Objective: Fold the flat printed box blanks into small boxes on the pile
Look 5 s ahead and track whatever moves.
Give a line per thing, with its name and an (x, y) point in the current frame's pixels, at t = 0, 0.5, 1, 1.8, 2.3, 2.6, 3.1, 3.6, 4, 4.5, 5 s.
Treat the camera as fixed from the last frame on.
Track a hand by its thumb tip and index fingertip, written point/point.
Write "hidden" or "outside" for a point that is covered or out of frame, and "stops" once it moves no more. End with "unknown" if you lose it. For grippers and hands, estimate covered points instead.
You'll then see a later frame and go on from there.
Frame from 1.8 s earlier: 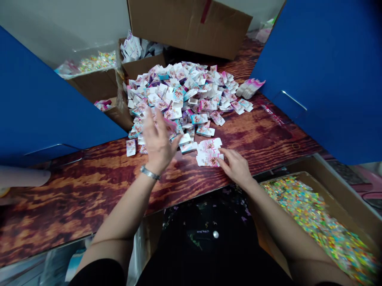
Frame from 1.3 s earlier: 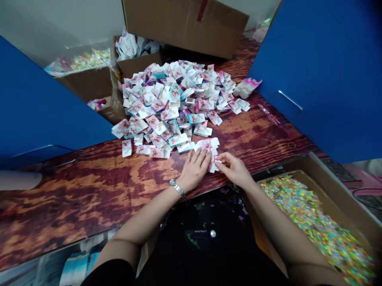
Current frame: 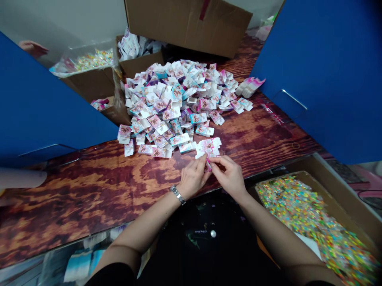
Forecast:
pink and white printed box: (208, 164) (206, 161) (152, 100) (143, 108) stops
pink and white printed box: hidden hidden (208, 159) (211, 158) (212, 161) (209, 163) (208, 162) (208, 162) (185, 141) (155, 129) (155, 129)
pink and white printed box: hidden hidden hidden hidden hidden hidden hidden hidden (204, 157) (212, 162) (207, 159)
left hand: (210, 170)/(208, 153) (208, 168)/(203, 151) (181, 128)/(159, 99) (208, 168)/(206, 155) (208, 171)/(209, 162) (209, 171)/(207, 158) (208, 169)/(207, 151) (207, 170)/(207, 151) (191, 150)/(183, 130) (206, 168)/(210, 154) (206, 170)/(204, 154)
right hand: (213, 163)/(208, 160) (214, 165)/(210, 155) (216, 163)/(218, 150) (217, 164)/(216, 156) (218, 162)/(214, 156) (210, 162)/(211, 159) (214, 168)/(206, 158) (211, 172)/(211, 155) (211, 160)/(211, 148) (212, 161)/(213, 160) (211, 169)/(207, 163)

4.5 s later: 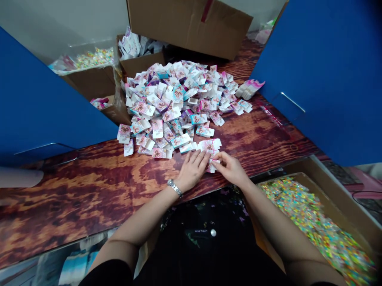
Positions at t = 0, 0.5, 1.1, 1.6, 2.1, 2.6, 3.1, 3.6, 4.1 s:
pink and white printed box: (213, 163) (209, 159) (208, 163) (207, 165) (204, 163) (170, 143) (180, 161) stops
pink and white printed box: hidden hidden hidden hidden hidden (206, 155) (212, 164) (208, 162) (208, 164)
left hand: (206, 169)/(210, 155) (206, 171)/(204, 154) (208, 173)/(205, 155) (206, 171)/(205, 152) (203, 172)/(203, 153) (184, 157)/(179, 139) (209, 170)/(213, 155) (209, 171)/(205, 154) (210, 174)/(207, 163)
right hand: (213, 161)/(214, 160) (212, 170)/(208, 164) (210, 163)/(208, 160) (211, 172)/(206, 159) (208, 172)/(204, 159) (210, 158)/(211, 148) (212, 161)/(213, 160) (213, 170)/(209, 163) (212, 170)/(208, 164)

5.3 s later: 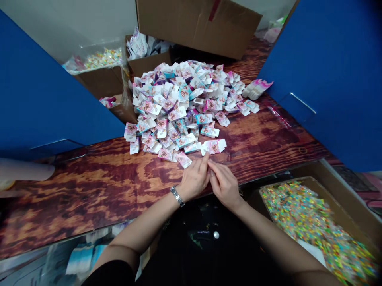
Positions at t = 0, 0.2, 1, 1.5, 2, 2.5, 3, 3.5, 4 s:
pink and white printed box: (208, 167) (184, 144) (177, 150) stops
pink and white printed box: (214, 146) (214, 146) (215, 160) (216, 161) (217, 158) (214, 160) stops
left hand: (209, 171)/(209, 153) (199, 157)/(194, 139) (214, 168)/(213, 156) (214, 170)/(214, 156) (215, 169)/(215, 152) (212, 169)/(211, 153) (212, 166)/(210, 149) (212, 169)/(211, 152) (211, 170)/(212, 158)
right hand: (213, 174)/(208, 161) (213, 160)/(209, 150) (217, 169)/(215, 161) (219, 166)/(216, 158) (221, 162)/(222, 150) (220, 164)/(223, 152) (222, 167)/(217, 157) (219, 169)/(212, 160) (221, 166)/(216, 156)

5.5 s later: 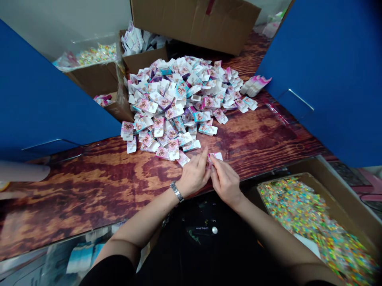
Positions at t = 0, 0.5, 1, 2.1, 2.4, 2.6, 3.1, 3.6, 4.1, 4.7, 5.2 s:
pink and white printed box: (209, 161) (143, 124) (139, 138) stops
pink and white printed box: (218, 156) (209, 161) (215, 163) (212, 162) (210, 157) (213, 158) (214, 160) (212, 163) (212, 162) (211, 160) (210, 159)
left hand: (209, 167)/(209, 147) (191, 149)/(181, 126) (212, 168)/(211, 154) (209, 169)/(209, 159) (209, 166)/(207, 149) (210, 168)/(210, 151) (210, 169)/(210, 158) (210, 169)/(211, 157) (211, 169)/(211, 151) (211, 168)/(210, 148) (210, 166)/(209, 145)
right hand: (212, 170)/(208, 156) (214, 163)/(217, 154) (214, 163)/(216, 159) (215, 162)/(217, 157) (216, 168)/(214, 160) (215, 168)/(212, 162) (214, 169)/(211, 166) (215, 162)/(213, 157) (217, 162)/(210, 158) (217, 165)/(212, 156) (216, 161)/(210, 155)

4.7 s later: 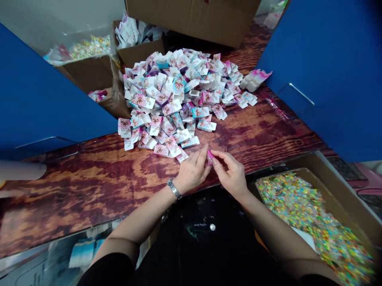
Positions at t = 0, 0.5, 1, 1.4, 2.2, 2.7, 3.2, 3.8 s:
pink and white printed box: (209, 156) (208, 155) (211, 155) (211, 158) (153, 120) stops
left hand: (209, 164)/(209, 145) (209, 162)/(208, 141) (209, 162)/(207, 141) (207, 163)/(208, 143) (202, 151)/(197, 129) (208, 166)/(212, 152) (211, 171)/(212, 157) (209, 165)/(210, 148)

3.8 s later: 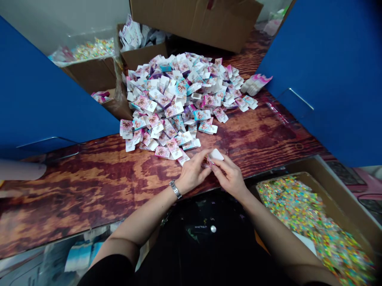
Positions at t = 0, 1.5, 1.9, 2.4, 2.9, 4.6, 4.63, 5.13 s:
pink and white printed box: (214, 157) (212, 161) (212, 160) (209, 163) (202, 156) hidden hidden hidden
stack of flat pink box blanks: (256, 84) (256, 84) (256, 84) (256, 84) (256, 84) (266, 65) (265, 65) (258, 69)
left hand: (211, 168)/(212, 150) (210, 166)/(211, 150) (210, 165)/(211, 146) (207, 165)/(210, 148) (207, 162)/(200, 142) (208, 166)/(213, 159) (208, 166)/(213, 159) unknown
right hand: (215, 167)/(209, 160) (217, 161)/(211, 156) (216, 167)/(212, 154) (212, 167)/(209, 154) (209, 170)/(210, 154) (248, 84)/(266, 72) (247, 82)/(265, 70) (244, 80)/(264, 72)

